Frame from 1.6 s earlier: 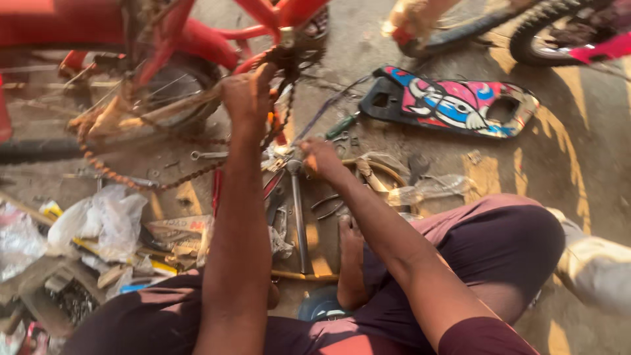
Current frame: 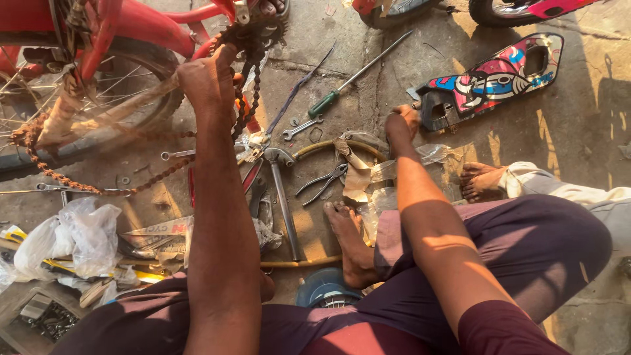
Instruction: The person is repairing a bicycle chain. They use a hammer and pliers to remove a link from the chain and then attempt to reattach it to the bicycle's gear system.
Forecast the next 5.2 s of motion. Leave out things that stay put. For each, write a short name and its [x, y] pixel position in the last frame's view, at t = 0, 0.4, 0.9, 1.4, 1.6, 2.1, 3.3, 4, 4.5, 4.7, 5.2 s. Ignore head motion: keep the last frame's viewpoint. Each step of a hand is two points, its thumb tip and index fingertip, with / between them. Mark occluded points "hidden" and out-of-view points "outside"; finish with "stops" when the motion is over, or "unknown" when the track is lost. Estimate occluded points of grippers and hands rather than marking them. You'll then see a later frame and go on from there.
rusty bicycle chain: [153, 168] [156, 166] [137, 180] [174, 165] [178, 155] [174, 146] [112, 219] [26, 325] outside outside outside
colorful cartoon-printed chain guard: [490, 82] [468, 104] stops
left hand: [231, 40]/[231, 58] [232, 45]/[232, 67] [224, 62]/[226, 80] [254, 56]/[243, 68] [240, 40]/[243, 67] [239, 45]/[244, 71] [190, 173]/[175, 170] outside outside outside [17, 327]/outside
right hand: [394, 114]/[394, 110] [357, 139]/[358, 133] [313, 138]/[312, 132] [307, 126]/[305, 123] [288, 101]/[283, 99] [274, 36]/[246, 45] [247, 181]/[233, 160] [181, 341]/[183, 316] [112, 308]/[102, 297] [122, 297]/[117, 278] [63, 285]/[60, 273]

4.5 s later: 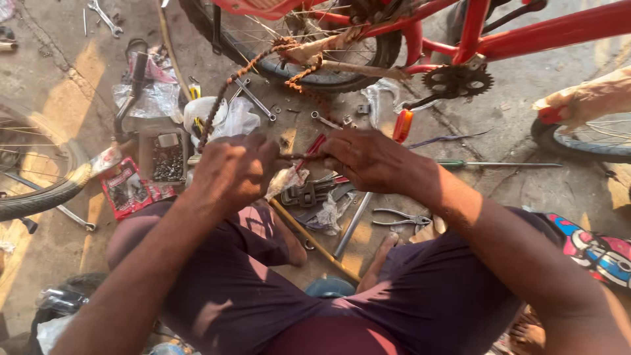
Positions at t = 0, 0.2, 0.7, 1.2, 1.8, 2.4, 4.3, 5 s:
rusty bicycle chain: [271, 118] [269, 125] [268, 112] [267, 110] [289, 126] hidden hidden hidden
left hand: [276, 159]/[271, 156] [275, 161]/[265, 161] [292, 139]/[257, 133] [285, 135]/[259, 135] [319, 166]/[320, 165] [324, 133]/[323, 131] [163, 295]/[168, 288] outside
right hand: [328, 170]/[325, 161] [326, 170]/[330, 159] [316, 139]/[330, 133] [316, 137]/[324, 134] [343, 173]/[340, 166] [348, 136]/[350, 138] [325, 153]/[328, 147] [296, 152]/[296, 145]

